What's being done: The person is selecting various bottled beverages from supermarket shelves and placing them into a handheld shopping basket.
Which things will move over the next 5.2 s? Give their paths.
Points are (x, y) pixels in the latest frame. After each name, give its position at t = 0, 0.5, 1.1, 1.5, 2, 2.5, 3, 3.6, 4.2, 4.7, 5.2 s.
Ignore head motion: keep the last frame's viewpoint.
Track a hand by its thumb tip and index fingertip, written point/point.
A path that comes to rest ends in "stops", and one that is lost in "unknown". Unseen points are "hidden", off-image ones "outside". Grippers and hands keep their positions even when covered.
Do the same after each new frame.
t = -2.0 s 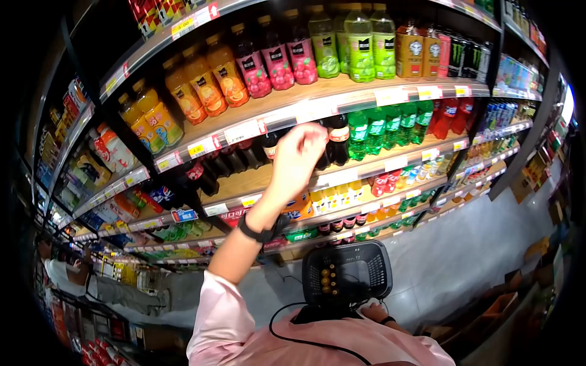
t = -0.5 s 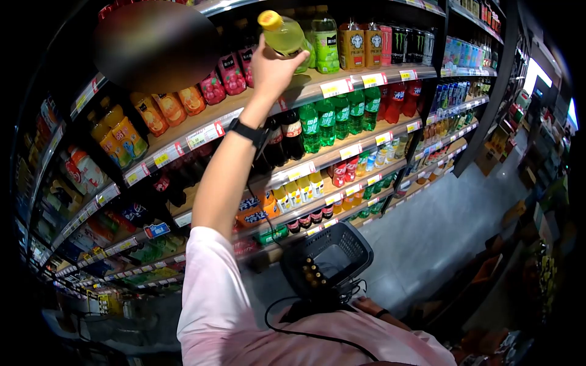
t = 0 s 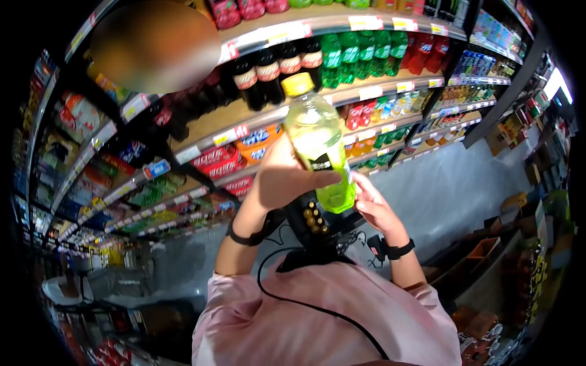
green grape juice bottle with yellow cap: (320, 146) (296, 171) (292, 182) (276, 198) (274, 199) (293, 199) (332, 222) (319, 224) (315, 220) (313, 221) (312, 215)
left hand: (341, 181)/(326, 129) (261, 144)/(276, 131) (254, 140)/(271, 129) (238, 157)/(258, 148) (235, 160)/(253, 152) (259, 158)/(273, 157) (319, 191)/(321, 183) (311, 211)/(309, 202) (319, 216)/(316, 210) (322, 216)/(315, 214) (320, 210)/(316, 205)
right hand: (355, 204)/(344, 181) (309, 221)/(303, 190) (305, 234)/(297, 203) (287, 248)/(282, 214) (278, 247)/(276, 216) (296, 235)/(293, 211) (348, 240)/(343, 219) (348, 219)/(339, 215) (357, 259)/(363, 255) (370, 257)/(376, 246) unknown

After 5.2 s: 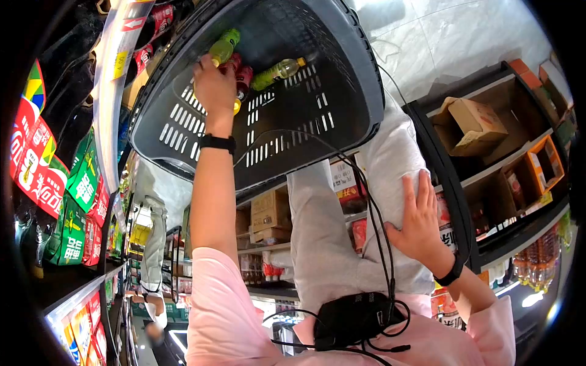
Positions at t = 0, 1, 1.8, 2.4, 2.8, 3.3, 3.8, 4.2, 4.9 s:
green grape juice bottle with yellow cap: (277, 73) (263, 85) (243, 114) hidden hidden hidden hidden hidden hidden
left hand: (226, 61)/(208, 54) (271, 95)/(273, 90) (239, 144)/(235, 130) (211, 320)/(208, 316) outside unknown

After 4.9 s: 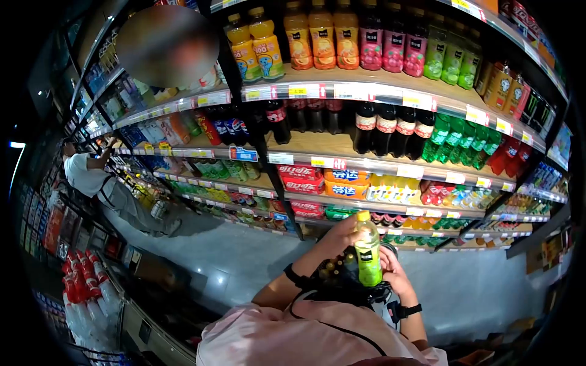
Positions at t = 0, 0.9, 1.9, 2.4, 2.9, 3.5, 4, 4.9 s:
green grape juice bottle with yellow cap: (367, 251) (357, 266) (329, 267) (323, 275) (318, 280) (320, 279) (339, 269) (353, 264)
left hand: (364, 233)/(369, 216) (350, 246)/(354, 241) (339, 260)/(333, 252) (325, 274)/(316, 270) (319, 280)/(308, 277) (320, 279)/(313, 276) (335, 278)/(334, 272) (346, 266)/(346, 262)
right hand: (381, 273)/(379, 244) (364, 287)/(364, 268) (408, 295)/(405, 295) (376, 322)/(377, 319) (374, 322)/(375, 319) (372, 320)/(375, 315) (370, 327)/(372, 323) (384, 331)/(390, 326)

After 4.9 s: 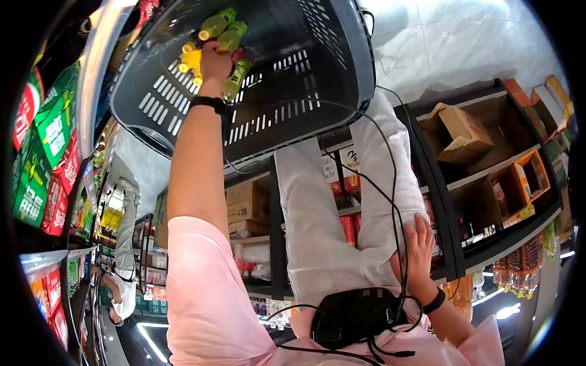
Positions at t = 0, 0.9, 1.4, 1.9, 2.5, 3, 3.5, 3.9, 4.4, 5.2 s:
green grape juice bottle with yellow cap: (230, 38) (221, 60) (216, 74) stops
right hand: (395, 248)/(407, 222) (361, 248)/(373, 223) (355, 189)/(354, 173) (360, 236)/(356, 224) (372, 236)/(373, 220) (369, 242)/(368, 224) (366, 247)/(369, 230) (364, 246)/(366, 229) (362, 248)/(365, 231) (368, 256)/(369, 239)

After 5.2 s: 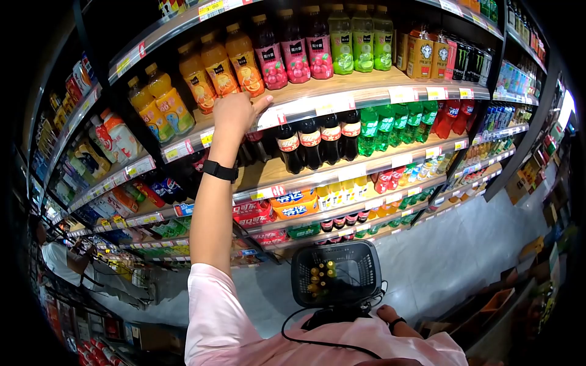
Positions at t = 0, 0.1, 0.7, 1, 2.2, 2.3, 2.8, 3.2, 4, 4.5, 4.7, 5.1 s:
gold Predator energy drink bottle: (419, 54) (419, 54) (419, 54) (419, 54) (419, 54) (419, 54) (423, 53) (437, 48) (322, 269) (328, 274) (327, 276) (338, 275)
left hand: (271, 94)/(246, 102) (271, 94)/(246, 104) (263, 96)/(252, 103) (332, 195)/(315, 196) (448, 118)/(444, 101) (437, 75)/(421, 47) (429, 59)/(409, 37) (435, 61)/(420, 35) (321, 281)/(316, 256) (326, 273)/(320, 267) (331, 276)/(324, 271) (338, 280)/(335, 275)
right hand: (377, 307)/(377, 308) (377, 307)/(378, 307) (376, 308)/(377, 307) (375, 308)/(376, 307) (386, 297)/(385, 297) (388, 294)/(388, 295) (394, 292)/(394, 294) (390, 301)/(391, 301) (338, 291)/(338, 269) (386, 258)/(381, 254) (404, 270)/(401, 271) (377, 321)/(384, 312)

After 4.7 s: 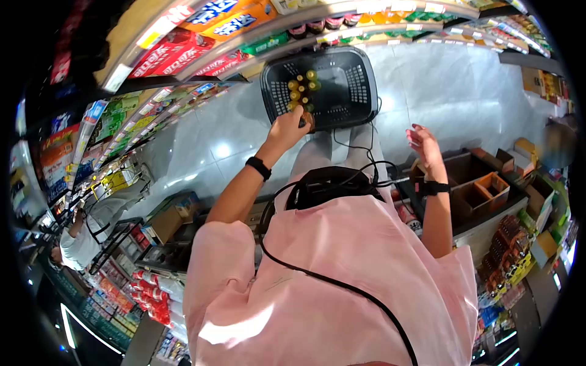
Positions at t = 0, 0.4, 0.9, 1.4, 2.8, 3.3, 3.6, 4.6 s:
gold Predator energy drink bottle: (305, 120) (321, 101) (318, 95) hidden hidden hidden hidden hidden
left hand: (310, 121)/(299, 114) (322, 108)/(317, 102) (318, 98)/(312, 94) (318, 117)/(312, 120) unknown
right hand: (415, 123)/(409, 119) (372, 171)/(380, 159) (380, 167)/(384, 157) (382, 170)/(390, 160) (378, 146)/(382, 140) (392, 160)/(391, 156) (396, 160)/(395, 156) (264, 244)/(266, 191)

